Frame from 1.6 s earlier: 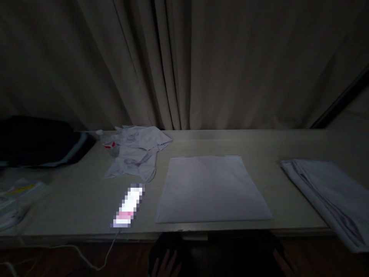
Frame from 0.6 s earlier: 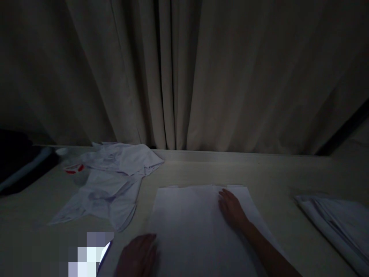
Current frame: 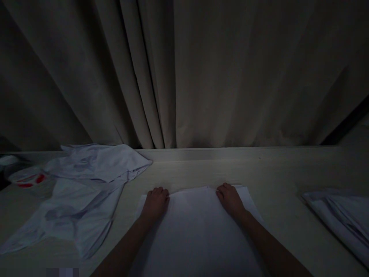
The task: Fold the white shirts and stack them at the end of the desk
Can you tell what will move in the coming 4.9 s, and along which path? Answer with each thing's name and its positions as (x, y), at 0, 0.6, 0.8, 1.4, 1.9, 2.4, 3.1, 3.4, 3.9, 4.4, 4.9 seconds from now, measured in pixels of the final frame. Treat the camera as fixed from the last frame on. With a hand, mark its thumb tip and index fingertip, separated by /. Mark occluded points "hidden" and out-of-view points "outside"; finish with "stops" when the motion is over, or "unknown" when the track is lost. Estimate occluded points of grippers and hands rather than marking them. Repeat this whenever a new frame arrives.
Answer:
white shirt: (197, 239) (196, 236) (195, 238) (194, 240) (199, 238) (197, 240) (197, 241) (197, 249) (196, 243) (199, 239) (198, 238)
left hand: (168, 197)/(168, 197) (166, 189)/(164, 191) (164, 191)/(163, 188) (154, 202)/(155, 197) (155, 203)/(159, 198) (155, 210)/(158, 202) (157, 209)/(159, 202) (149, 222)/(153, 222) (150, 199)/(154, 198) (161, 196)/(161, 194) (161, 188)/(158, 191)
right hand: (218, 191)/(217, 193) (216, 184)/(216, 186) (211, 186)/(208, 183) (216, 195)/(213, 188) (237, 194)/(236, 194) (238, 205)/(236, 205) (235, 203)/(235, 204) (244, 218)/(240, 216) (238, 195)/(235, 196) (230, 188)/(230, 189) (230, 180)/(232, 182)

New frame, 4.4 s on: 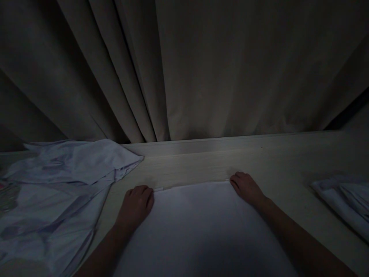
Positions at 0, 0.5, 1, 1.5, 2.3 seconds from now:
white shirt: (199, 237) (198, 235) (196, 230) (201, 236) (199, 231)
left hand: (153, 196)/(153, 193) (152, 188)/(150, 190) (146, 188)/(145, 190) (144, 204)/(140, 210) (161, 193)/(161, 193)
right hand: (231, 182)/(231, 183) (231, 174)/(233, 175) (236, 176)/(236, 175) (245, 186)/(243, 186) (227, 185)/(226, 187)

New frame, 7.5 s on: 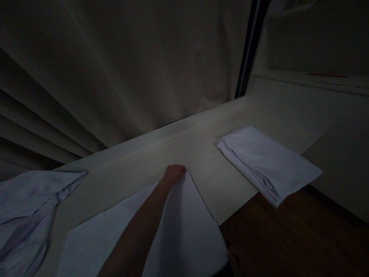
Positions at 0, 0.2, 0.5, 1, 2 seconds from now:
white shirt: (159, 240) (159, 241) (159, 240) (157, 242) (144, 242)
left hand: (185, 170)/(184, 172) (185, 171)/(187, 170) (188, 175)/(190, 174) (188, 172)/(187, 173) (216, 225)/(211, 223)

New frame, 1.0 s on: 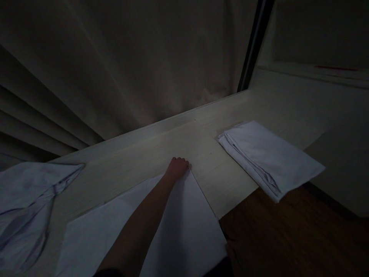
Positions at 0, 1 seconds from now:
white shirt: (157, 235) (144, 234)
left hand: (189, 166)/(187, 167) (216, 219)/(211, 217)

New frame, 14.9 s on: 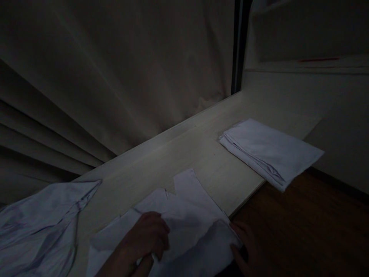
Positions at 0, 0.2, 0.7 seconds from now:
white shirt: (170, 237) (169, 238) (174, 228)
left hand: (154, 254)/(164, 265) (167, 206)/(172, 207) (187, 163)/(189, 162)
right hand: (233, 245)/(230, 227) (232, 238)/(229, 233) (238, 244)/(235, 236)

